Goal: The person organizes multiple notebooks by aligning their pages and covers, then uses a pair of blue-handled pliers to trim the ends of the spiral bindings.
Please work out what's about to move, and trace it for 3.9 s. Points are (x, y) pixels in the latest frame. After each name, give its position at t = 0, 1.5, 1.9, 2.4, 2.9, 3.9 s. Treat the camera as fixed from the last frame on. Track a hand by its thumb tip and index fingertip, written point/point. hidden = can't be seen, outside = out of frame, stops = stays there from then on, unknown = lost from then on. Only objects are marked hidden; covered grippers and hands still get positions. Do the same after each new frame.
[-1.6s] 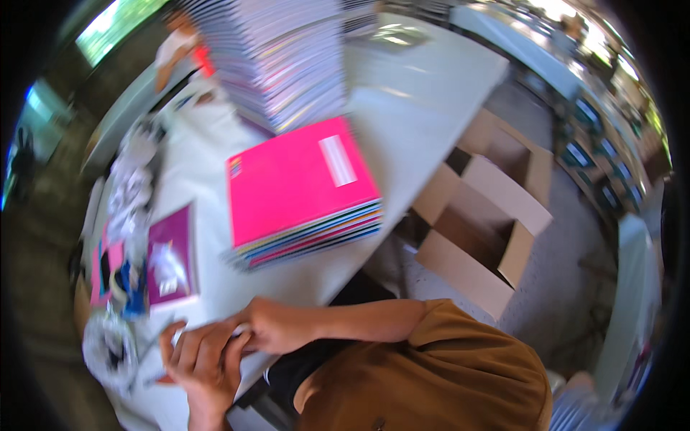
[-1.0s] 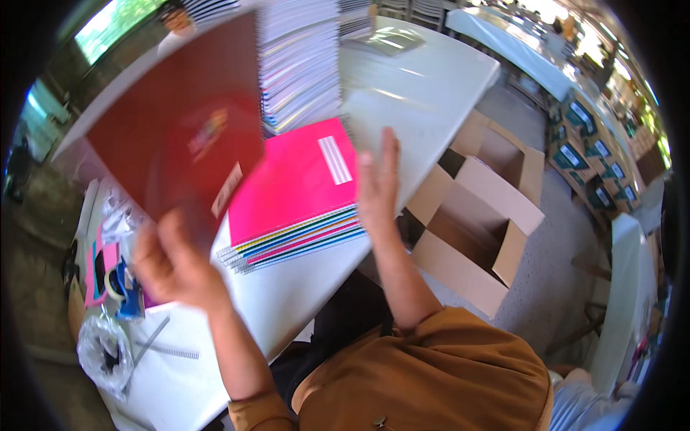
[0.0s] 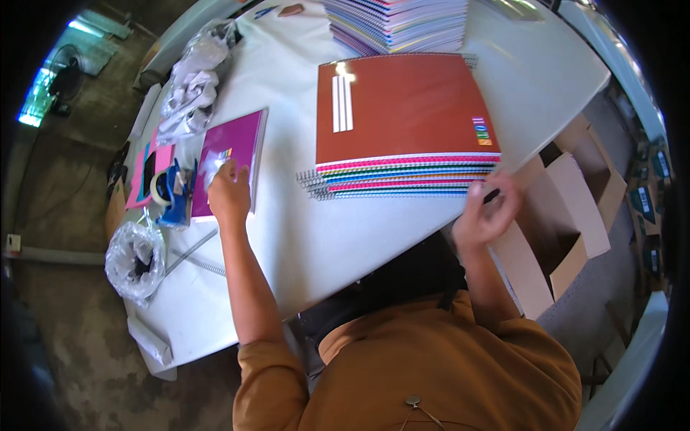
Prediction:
orange notebook: hidden hidden (199, 167) (256, 159) (221, 163) (301, 254)
purple notebook: (230, 164) (230, 164) (199, 227) (222, 210) (249, 191) (249, 191)
left hand: (248, 166)/(236, 163) (258, 192)/(243, 175) (187, 183)/(179, 174) (231, 194)/(216, 190) (209, 201)/(211, 199) (275, 271)/(271, 259)
right hand: (474, 177)/(496, 168) (361, 233)/(355, 222) (354, 237)/(347, 225) (360, 232)/(354, 223) (360, 234)/(351, 219) (360, 250)/(355, 223)

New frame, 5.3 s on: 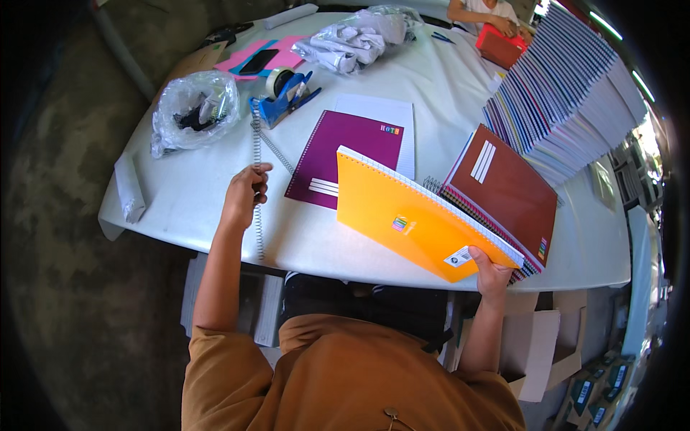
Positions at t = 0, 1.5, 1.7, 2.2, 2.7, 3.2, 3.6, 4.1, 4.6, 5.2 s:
spiral binding coil: (258, 183) (307, 160) (309, 162) (267, 191) (271, 199) (291, 216) (272, 212) (327, 149) (313, 143) (316, 152)
left hand: (255, 170)/(266, 168) (312, 152)/(307, 170) (314, 146)/(306, 171) (314, 135)/(298, 162) (310, 143)/(305, 175) (277, 223)/(294, 197) (314, 168)/(313, 166) (325, 142)/(316, 158) (327, 158)/(330, 137) (318, 170)/(328, 149)
right hand: (470, 250)/(480, 229) (465, 245)/(469, 229) (465, 246)/(469, 230) (472, 255)/(467, 236) (470, 245)/(470, 229) (472, 244)/(473, 229) (475, 243)/(480, 227) (472, 247)/(475, 230) (462, 249)/(467, 235) (447, 252)/(448, 232)

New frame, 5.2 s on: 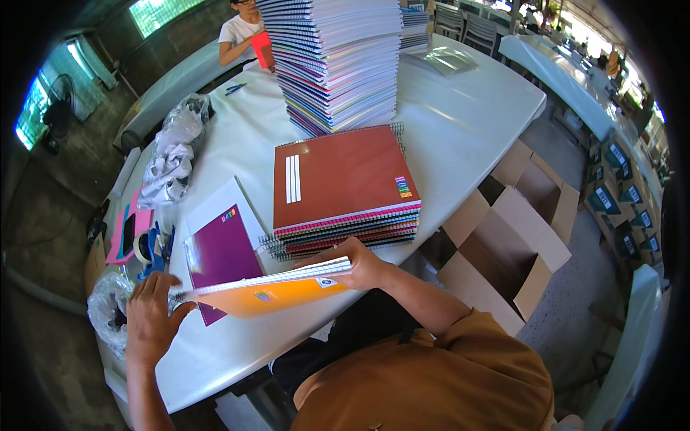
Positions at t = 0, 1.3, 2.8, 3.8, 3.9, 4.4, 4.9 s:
orange notebook: (272, 291) (261, 318) (270, 302) (268, 318) (276, 324) (267, 316) (260, 323)
spiral binding coil: (177, 297) (170, 327) (176, 306) (169, 316) (163, 331) (177, 314) (156, 334)
left hand: (185, 308)/(177, 292) (247, 322)/(190, 303) (161, 280)/(152, 274) (284, 347)/(212, 318) (242, 344)/(171, 338) (276, 351)/(211, 322) (288, 333)/(224, 316)
right hand: (316, 277)/(301, 264) (321, 305)/(305, 288) (329, 279)/(321, 267) (326, 313)/(311, 295) (326, 319)/(309, 303) (320, 320)/(305, 300) (307, 325)/(290, 305)

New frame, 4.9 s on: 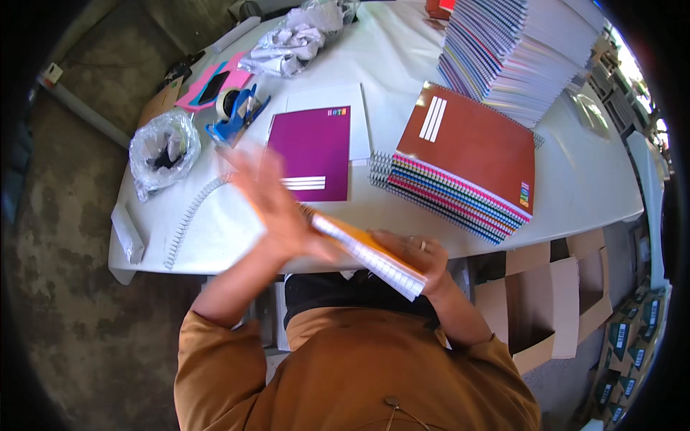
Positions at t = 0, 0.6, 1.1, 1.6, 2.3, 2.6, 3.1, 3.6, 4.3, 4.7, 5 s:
orange notebook: (340, 235) (342, 226) (328, 220) (340, 235) (302, 196) (272, 223) (513, 118) (473, 142) stops
purple notebook: (309, 153) (309, 153) (309, 153) (309, 153) (309, 153) (309, 153) (309, 153) (309, 153) (283, 162) (292, 144) (317, 134)
spiral binding coil: (210, 189) (301, 193) (275, 186) (285, 190) (302, 180) (269, 208) (526, 147) (456, 179) stops
left hand: (357, 260)/(312, 207) (327, 170)/(265, 107) (366, 292)/(332, 239) (380, 303)/(355, 234) (407, 288)/(401, 222) (382, 245)/(401, 232) (414, 109)/(429, 83) (312, 140)/(306, 123) (267, 195)/(249, 178) (306, 140)/(292, 123) (359, 119)/(345, 96)
right hand: (376, 263)/(377, 234) (385, 241)/(378, 216) (370, 260)/(364, 230) (356, 255)/(351, 231) (364, 244)/(365, 218) (364, 249)/(362, 229) (583, 196)/(587, 189) (504, 240)/(512, 215) (322, 163)/(346, 138) (311, 208)/(332, 160) (312, 221)/(329, 173)

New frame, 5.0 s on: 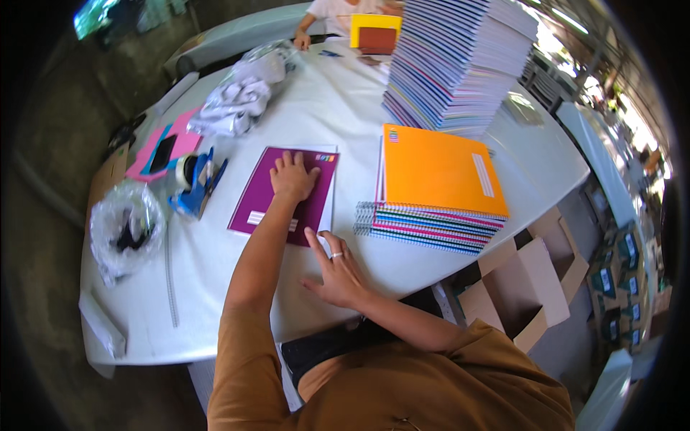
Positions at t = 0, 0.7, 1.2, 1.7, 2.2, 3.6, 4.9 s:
purple notebook: (286, 194) (303, 266) (318, 261) (307, 253) (319, 279) (341, 262) (339, 269)
spiral binding coil: (170, 275) (170, 275) (170, 275) (170, 275) (170, 275) (230, 249) (237, 248)
left hand: (318, 171)/(300, 149) (312, 211)/(285, 206) (217, 320)/(211, 254) (273, 298)/(265, 288) (246, 306)/(240, 293) (223, 253)/(231, 269) (238, 265)/(236, 238)
right hand: (302, 282)/(309, 231) (309, 348)/(289, 334) (374, 268)/(367, 256) (358, 261)/(356, 246) (377, 259)/(365, 249) (409, 247)/(403, 233) (407, 266)/(389, 248)

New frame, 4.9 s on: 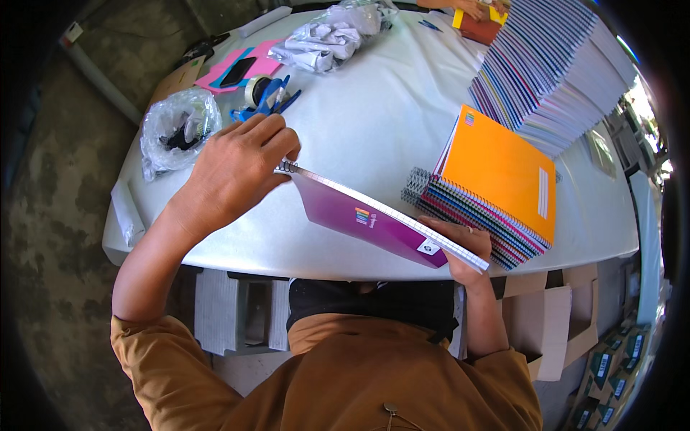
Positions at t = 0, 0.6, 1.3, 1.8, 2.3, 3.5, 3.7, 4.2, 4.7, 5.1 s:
purple notebook: (374, 218) (360, 233) (366, 237) (364, 261) (382, 248) (376, 224) (368, 222) (372, 199) (308, 217) (252, 216)
spiral binding coil: (284, 166) (235, 185) (268, 179) (269, 203) (288, 179) (377, 186) (435, 196) (358, 192) (306, 216) (221, 221)
left hand: (279, 181)/(286, 155) (280, 208)/(200, 150) (327, 256)/(272, 182) (334, 266)/(293, 213) (351, 298)/(334, 235) (394, 263)/(380, 191) (413, 226)/(395, 140) (362, 213)/(313, 161) (427, 256)/(407, 208) (334, 246)/(334, 221)
right hand: (441, 246)/(431, 222) (419, 258)/(413, 237) (416, 271)/(414, 246) (412, 279)/(412, 251) (410, 271)/(413, 244) (394, 269)/(396, 229) (381, 269)/(384, 225) (397, 252)/(401, 214) (373, 255)/(367, 240) (334, 245)/(327, 236)

